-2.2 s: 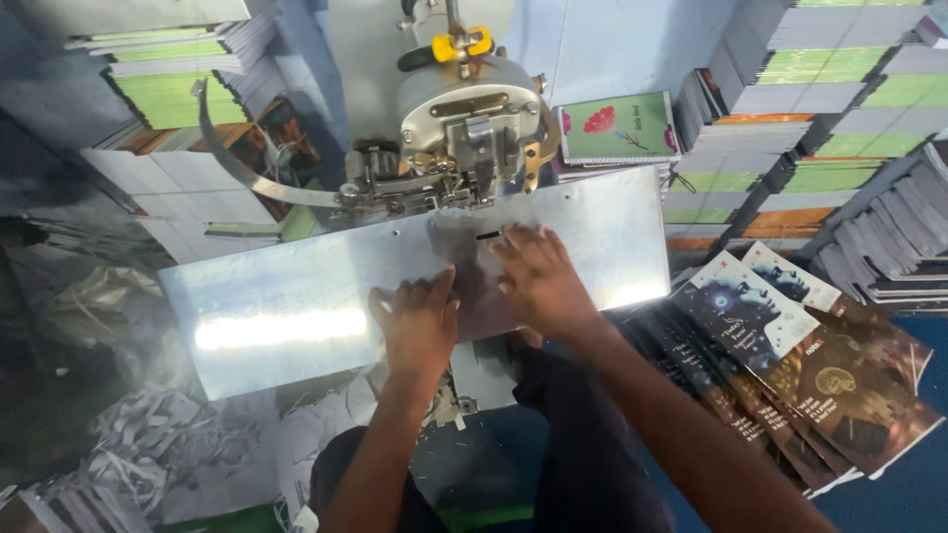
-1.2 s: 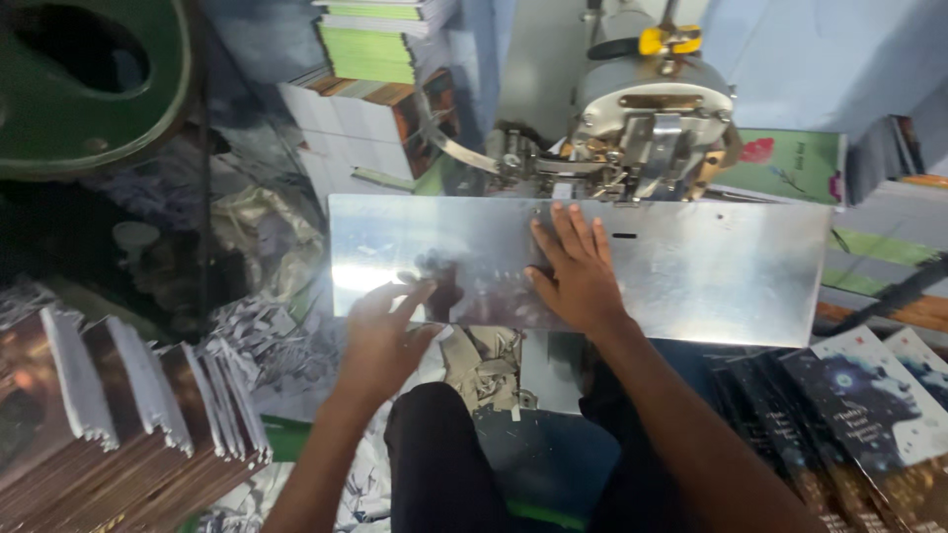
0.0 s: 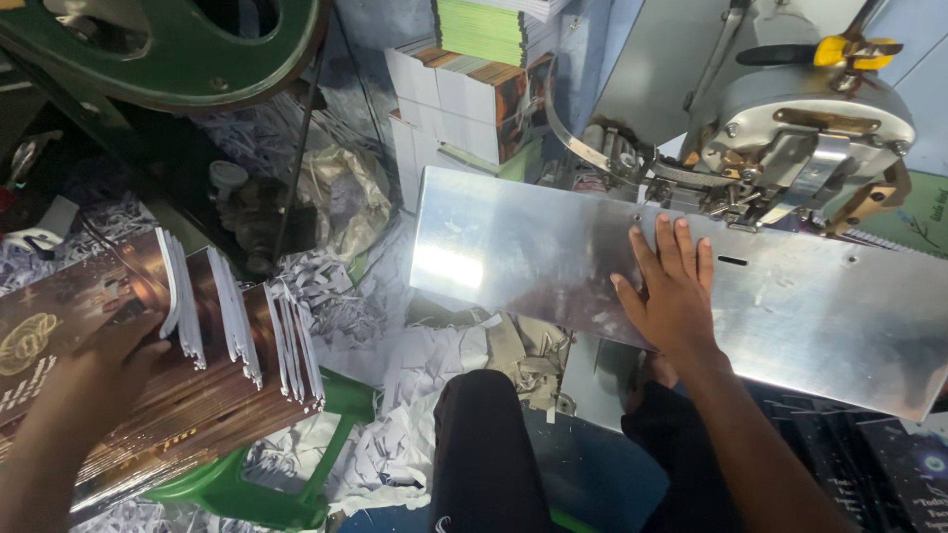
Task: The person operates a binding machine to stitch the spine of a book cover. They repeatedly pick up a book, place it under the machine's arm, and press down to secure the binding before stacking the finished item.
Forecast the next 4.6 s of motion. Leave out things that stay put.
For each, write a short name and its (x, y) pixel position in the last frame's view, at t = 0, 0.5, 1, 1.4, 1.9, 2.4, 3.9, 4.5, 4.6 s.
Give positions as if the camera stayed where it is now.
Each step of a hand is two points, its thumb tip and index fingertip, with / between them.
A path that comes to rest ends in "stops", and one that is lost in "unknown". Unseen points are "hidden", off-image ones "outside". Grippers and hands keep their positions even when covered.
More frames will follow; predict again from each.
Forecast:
blue and brown noteX booklet: (67, 318) (66, 345) (153, 345) (178, 352) (223, 340) (238, 345) (395, 308) (426, 275) (424, 270)
left hand: (160, 348)/(148, 318) (214, 354)/(218, 328) (357, 345)/(365, 321) (421, 379)/(418, 349) (331, 258)/(319, 234) (340, 260)/(329, 246) (234, 224)/(184, 255) (190, 284)/(188, 274) (144, 272)/(159, 252)
right hand: (616, 279)/(635, 231) (616, 278)/(636, 231) (445, 294)/(434, 301) (408, 318)/(403, 319) (456, 319)/(442, 309) (471, 319)/(459, 313) (625, 329)/(614, 330) (652, 319)/(645, 318) (654, 311)/(645, 313)

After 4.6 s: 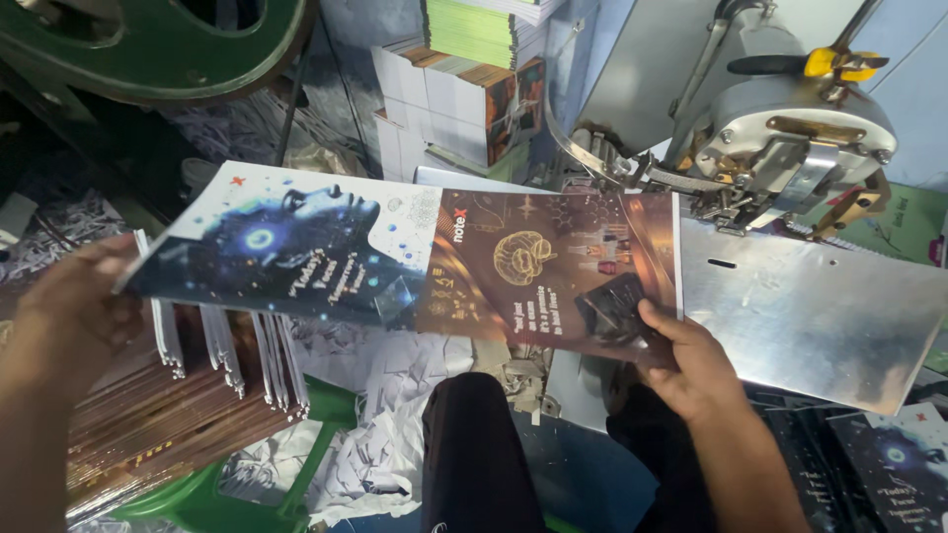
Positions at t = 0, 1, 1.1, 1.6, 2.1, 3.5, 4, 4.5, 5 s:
blue and brown noteX booklet: (427, 264) (378, 262) (359, 255) (298, 189) (378, 192) (539, 251) (551, 255) (555, 254) (581, 261)
left hand: (118, 268)/(134, 247) (82, 153)/(76, 128) (74, 127)/(73, 98) (65, 58)/(66, 39) (183, 69)/(184, 56) (380, 157)/(389, 142) (390, 163)/(400, 148) (393, 161)/(402, 145) (421, 178)/(423, 152)
right hand: (646, 304)/(636, 307) (681, 312)/(651, 318) (660, 317)/(633, 331) (573, 269)/(554, 263) (584, 217)/(572, 217) (755, 252)/(783, 257) (766, 254)/(781, 216) (769, 256)/(783, 218) (799, 265)/(812, 235)

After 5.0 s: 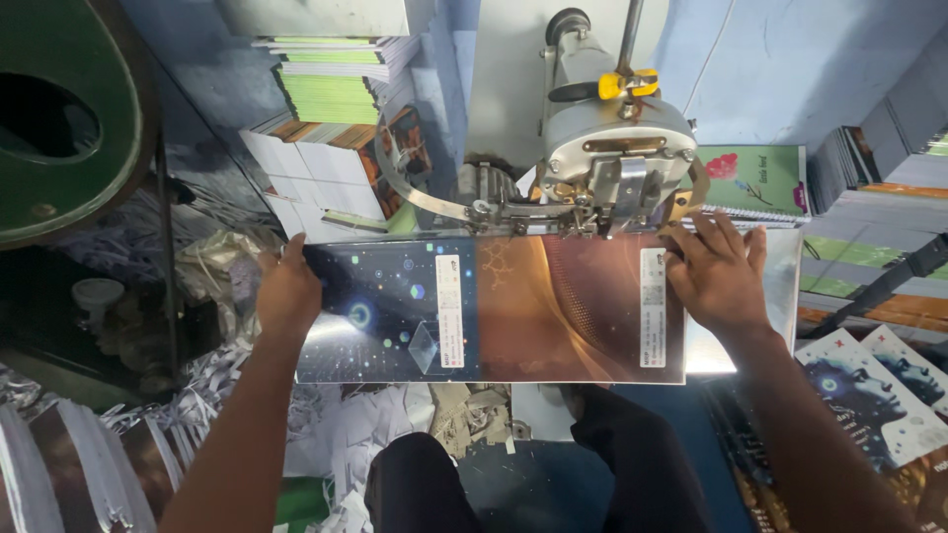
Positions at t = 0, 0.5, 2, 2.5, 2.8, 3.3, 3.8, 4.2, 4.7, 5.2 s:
blue and brown noteX booklet: (478, 308) (507, 308) (569, 304) (575, 302) (597, 302) (636, 302) (647, 300) (671, 302) (702, 303) (717, 302)
left hand: (303, 265)/(300, 238) (332, 259)/(330, 236) (398, 253)/(384, 234) (398, 267)/(381, 250) (417, 276)/(408, 252) (451, 280)/(451, 253) (460, 278)/(460, 253) (484, 280)/(486, 254) (506, 288)/(510, 261) (521, 286)/(525, 260)
right hand: (671, 262)/(675, 230) (700, 261)/(700, 223) (752, 253)/(769, 216) (753, 247)/(784, 208) (636, 256)/(657, 221) (640, 266)/(661, 221) (649, 264)/(673, 222) (628, 272)/(637, 225) (653, 273)/(664, 230) (670, 273)/(678, 229)

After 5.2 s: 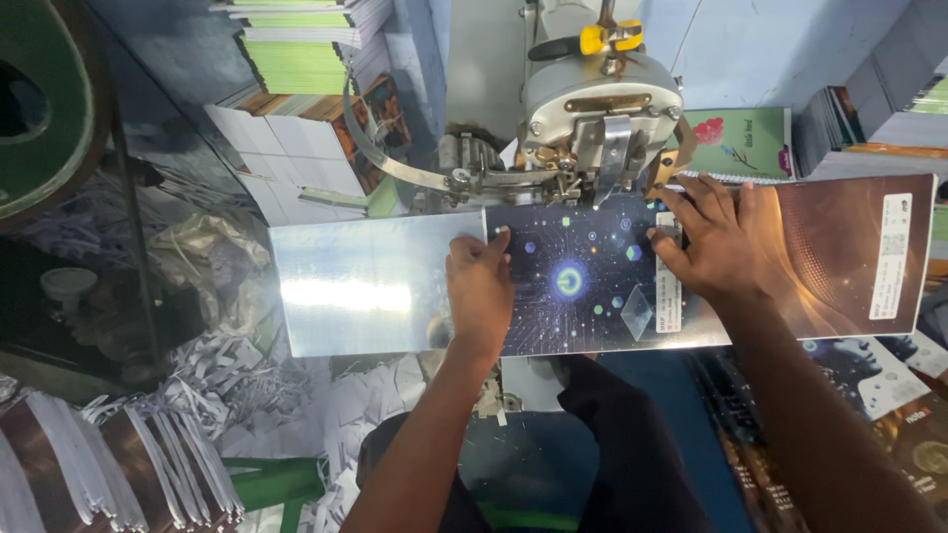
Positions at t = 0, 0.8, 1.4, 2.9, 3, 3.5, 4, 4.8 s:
blue and brown noteX booklet: (701, 268) (730, 269) (762, 265) (784, 261) (796, 260) (876, 312) outside (919, 392)
left hand: (503, 259)/(507, 232) (525, 260)/(533, 231) (555, 259)/(562, 226) (570, 266)/(567, 227) stops
right hand: (654, 241)/(661, 195) (621, 243)/(624, 194) (655, 241)/(653, 194) (774, 233)/(753, 182) (783, 227)/(766, 180) (921, 302)/(918, 277) outside (877, 419)/(874, 379)

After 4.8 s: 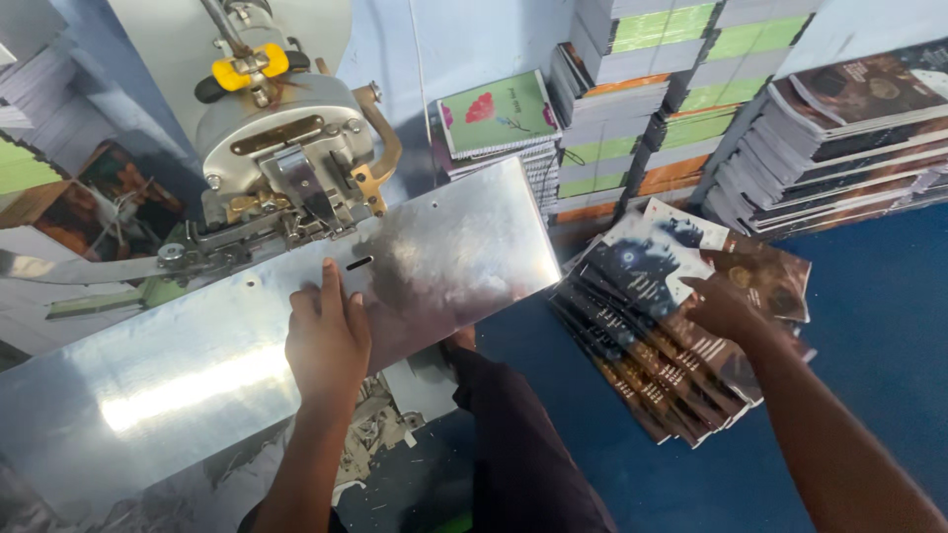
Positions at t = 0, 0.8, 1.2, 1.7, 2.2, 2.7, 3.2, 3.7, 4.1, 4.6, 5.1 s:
blue and brown noteX booklet: (708, 281) (685, 299) (685, 299) (685, 299) (685, 299) (685, 299) (685, 299) hidden hidden hidden hidden
left hand: (359, 298)/(328, 262) (360, 302)/(328, 265) (360, 305)/(327, 265) (345, 329)/(328, 273) (299, 382)/(284, 346) outside/(50, 506) outside outside outside outside outside
right hand: (691, 313)/(682, 279) (614, 225)/(622, 177) (506, 245)/(506, 201) (377, 287)/(365, 255) (308, 322)/(290, 283) (301, 326)/(285, 287) (294, 331)/(281, 293) (303, 331)/(290, 294) stops

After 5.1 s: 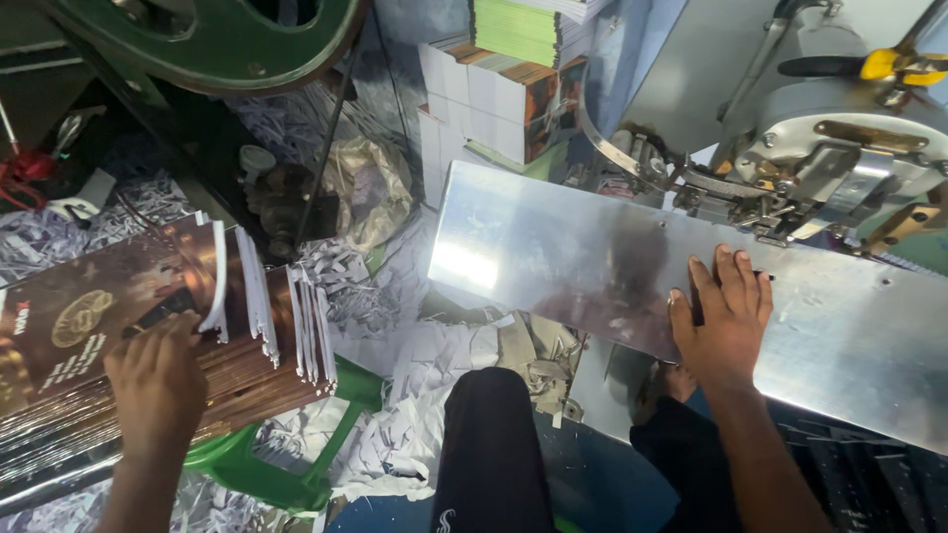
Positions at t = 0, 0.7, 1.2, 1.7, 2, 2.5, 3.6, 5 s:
blue and brown noteX booklet: (67, 323) (88, 343) (146, 336) (197, 331) (190, 331) (208, 325) (354, 284) (377, 262)
left hand: (181, 340)/(187, 323) (338, 350)/(340, 325) (380, 338)/(370, 327) (342, 251)/(318, 233) (338, 253)/(316, 234) (343, 242)/(313, 229) (250, 207)/(215, 219) (118, 174)/(133, 162)
right hand: (677, 296)/(694, 264) (410, 307)/(400, 321) (411, 312)/(400, 311) (453, 307)/(441, 303) (453, 312)/(442, 308) (453, 310)/(445, 307) (587, 320)/(578, 306) (722, 258)/(649, 305)

